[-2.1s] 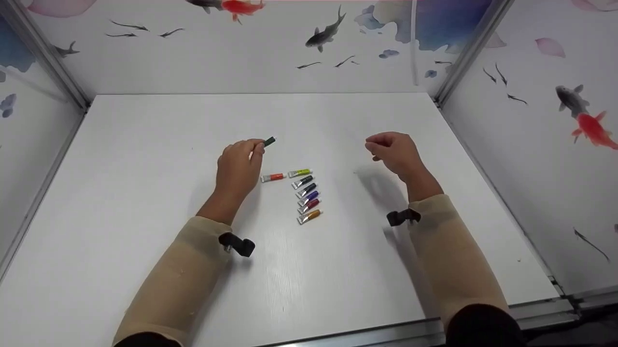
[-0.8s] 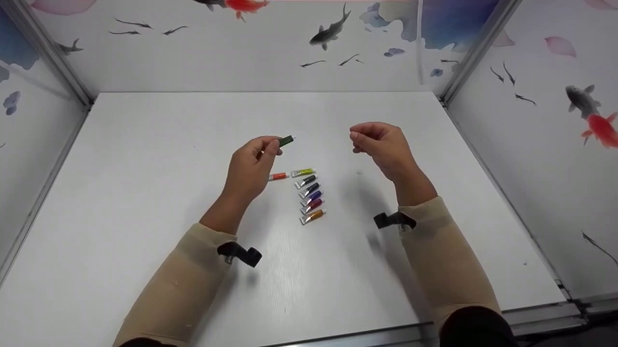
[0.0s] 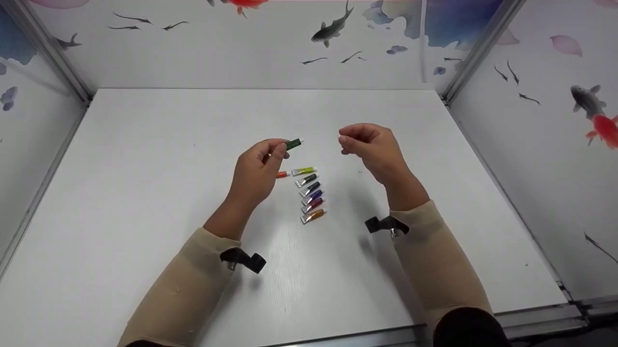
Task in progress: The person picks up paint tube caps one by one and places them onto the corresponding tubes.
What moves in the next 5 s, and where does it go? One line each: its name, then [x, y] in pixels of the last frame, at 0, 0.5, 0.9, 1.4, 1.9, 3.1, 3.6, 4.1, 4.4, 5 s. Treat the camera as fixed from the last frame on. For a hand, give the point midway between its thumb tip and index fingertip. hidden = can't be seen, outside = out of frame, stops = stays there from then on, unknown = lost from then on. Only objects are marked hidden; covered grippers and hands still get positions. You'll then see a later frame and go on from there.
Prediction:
dark green paint tube: [291, 145] [291, 147] [295, 148] [299, 150] [302, 151] stops
small white tube cap: hidden [334, 139] [330, 141] [325, 144] [323, 146] [319, 148] stops
left hand: [292, 148] [293, 149] [297, 151] [300, 152] [304, 153] stops
right hand: [344, 138] [338, 141] [335, 143] [330, 145] [328, 147] [323, 149] stops

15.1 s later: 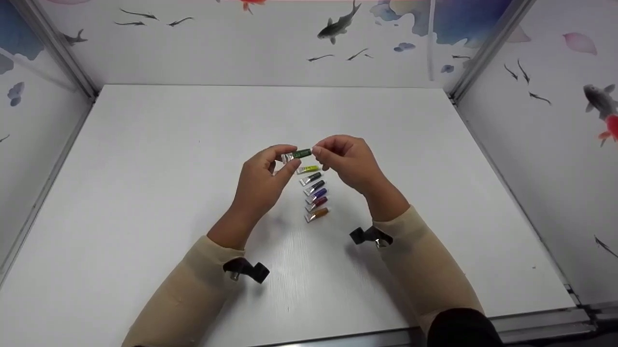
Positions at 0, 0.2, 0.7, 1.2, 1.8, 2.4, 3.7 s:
dark green paint tube: [298, 154] [296, 155] [293, 158] [287, 159] [282, 169] [280, 179] [281, 185]
small white tube cap: [313, 150] [310, 151] [307, 154] [303, 155] [296, 167] [293, 178] [294, 185]
left hand: [303, 157] [301, 158] [298, 161] [293, 162] [289, 171] [286, 180] [286, 187]

